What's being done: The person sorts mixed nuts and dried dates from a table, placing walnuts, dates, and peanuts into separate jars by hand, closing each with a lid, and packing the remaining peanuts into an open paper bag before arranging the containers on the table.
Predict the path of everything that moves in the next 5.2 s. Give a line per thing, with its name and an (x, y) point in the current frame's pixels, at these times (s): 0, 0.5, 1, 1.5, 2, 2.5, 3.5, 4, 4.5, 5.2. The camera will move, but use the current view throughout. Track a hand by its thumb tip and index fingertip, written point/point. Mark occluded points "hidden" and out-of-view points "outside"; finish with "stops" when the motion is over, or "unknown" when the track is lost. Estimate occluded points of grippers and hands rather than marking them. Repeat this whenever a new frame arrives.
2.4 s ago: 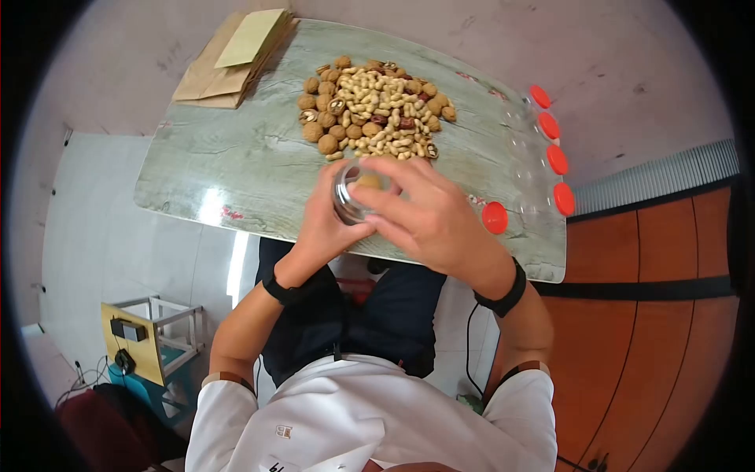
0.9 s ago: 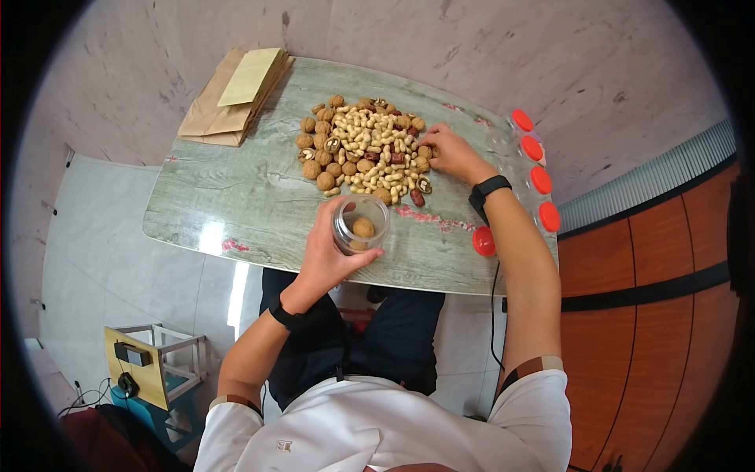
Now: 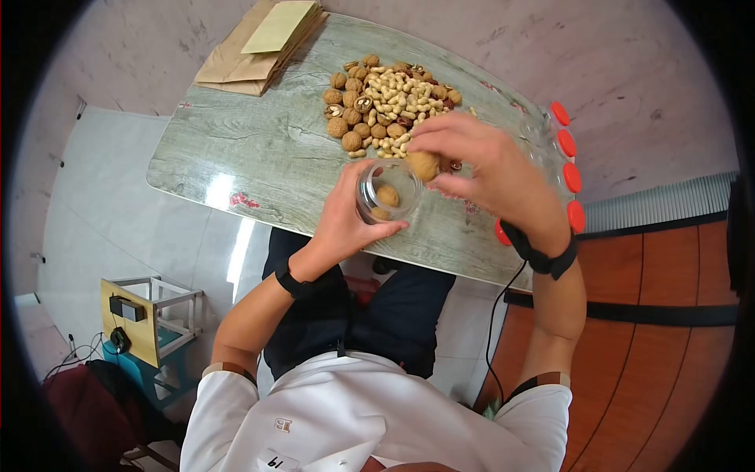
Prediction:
left hand: (403, 225)/(379, 161) (405, 227)/(378, 162) (403, 226)/(377, 162) (402, 226)/(376, 159) (399, 225)/(375, 159) (403, 226)/(377, 159) (327, 183)/(339, 132) (351, 155)/(349, 132) (348, 155)/(349, 132) (345, 152)/(352, 136)
right hand: (437, 175)/(419, 145) (417, 194)/(401, 186) (465, 128)/(460, 115) (463, 145)/(455, 130) (466, 147)/(464, 130) (419, 194)/(396, 173) (369, 233)/(444, 160) (373, 226)/(439, 162) (375, 224)/(434, 161) (374, 224)/(427, 163)

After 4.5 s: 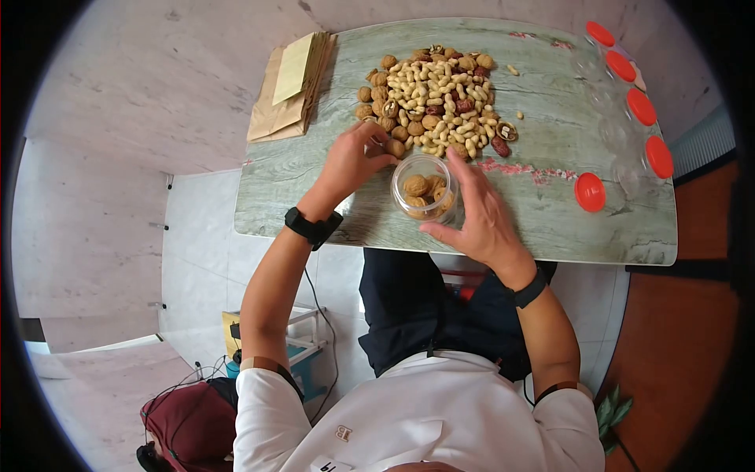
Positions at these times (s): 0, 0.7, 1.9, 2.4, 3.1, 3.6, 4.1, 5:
whole walnut: (394, 147) (393, 150) (418, 176) hidden hidden hidden hidden hidden
whole walnut: (363, 111) (363, 111) (363, 111) hidden hidden hidden hidden (413, 180)
left hand: (392, 162)/(386, 140) (388, 160)/(387, 143) (405, 189)/(413, 163) (422, 170)/(417, 144) (373, 106)/(366, 92) (380, 109)/(377, 97) (380, 112)/(381, 97) (406, 189)/(421, 175)

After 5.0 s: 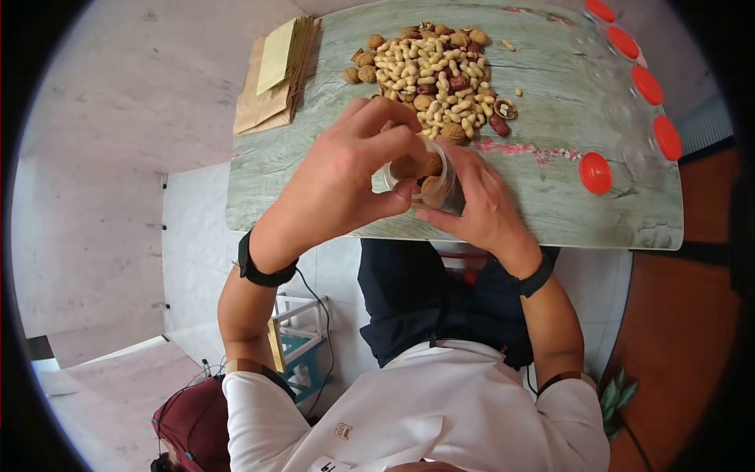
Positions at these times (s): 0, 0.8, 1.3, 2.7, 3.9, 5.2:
whole walnut: (352, 74) (352, 74) (352, 74) (355, 71) (374, 106) hidden
left hand: (398, 177)/(414, 161) (441, 228)/(395, 100) (355, 90)/(347, 63) (359, 84)/(359, 65) (373, 127)/(374, 86) (418, 219)/(419, 176)

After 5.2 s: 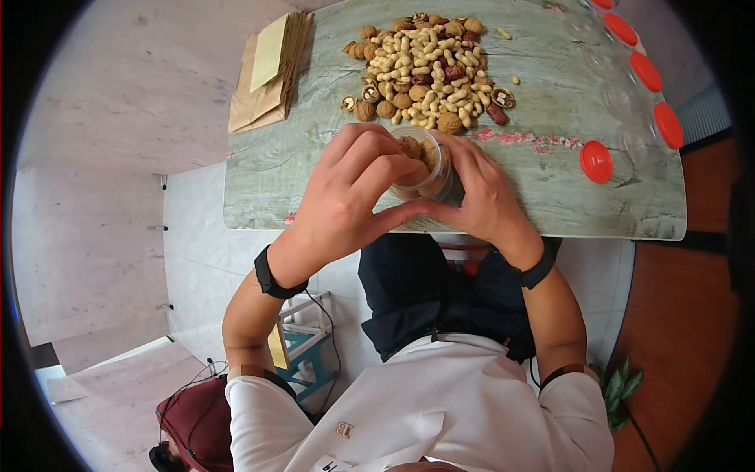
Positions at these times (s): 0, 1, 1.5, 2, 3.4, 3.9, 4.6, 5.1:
cracked walnut half: (349, 104) (349, 104) (349, 104) (349, 104) (349, 104) (349, 104) (345, 107) (366, 104)
left hand: (415, 212)/(414, 167) (338, 123)/(334, 96) (362, 123)/(357, 92) (377, 96)/(367, 81) (413, 207)/(398, 169) (353, 100)/(337, 85) (350, 90)/(343, 84) (373, 80)/(367, 72)

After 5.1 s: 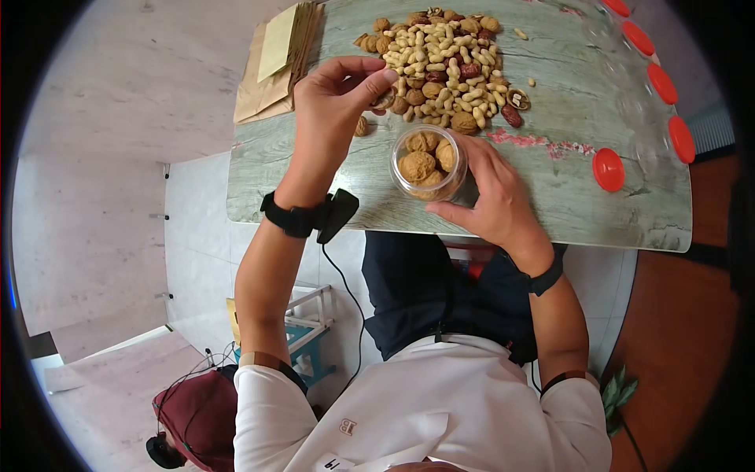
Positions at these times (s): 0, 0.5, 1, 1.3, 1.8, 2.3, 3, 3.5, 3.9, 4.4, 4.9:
cracked walnut half: (382, 99) (449, 156) (448, 170) (442, 169) (444, 172) (437, 175) (428, 173) stops
cracked walnut half: (380, 78) (380, 78) (380, 78) (380, 78) (380, 78) (380, 78) (380, 78) (379, 78) (352, 70) (430, 138) (429, 140)
left hand: (388, 75)/(382, 66) (439, 162)/(435, 138) (436, 209)/(430, 167) (424, 184)/(421, 155) (411, 170)/(434, 151) (469, 208)/(381, 104) (468, 193)/(400, 123) (465, 195)/(395, 127) (464, 193)/(396, 126) (469, 194)/(398, 125) (470, 196)/(400, 124)
right hand: (430, 203)/(452, 131) (431, 204)/(452, 133) (429, 206)/(452, 133) (428, 206)/(451, 132) (431, 205)/(452, 133) (515, 232)/(532, 145) (566, 158)/(566, 112) (378, 79)/(363, 75) (342, 85)/(335, 77) (421, 138)/(404, 129) (427, 139)/(411, 131)

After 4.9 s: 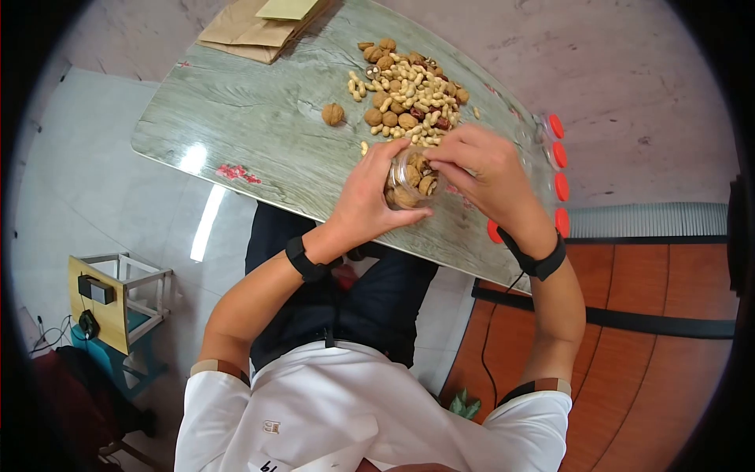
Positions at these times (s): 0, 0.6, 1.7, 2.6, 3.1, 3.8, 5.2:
red jar lid: (493, 231) (497, 225) (435, 178) (430, 183) (430, 179) stops
right hand: (440, 162)/(435, 152) (495, 240)/(506, 201) (441, 206)/(449, 171) (441, 207)/(423, 158) (436, 203)/(428, 144) (440, 208)/(426, 156) (419, 204)/(429, 146)

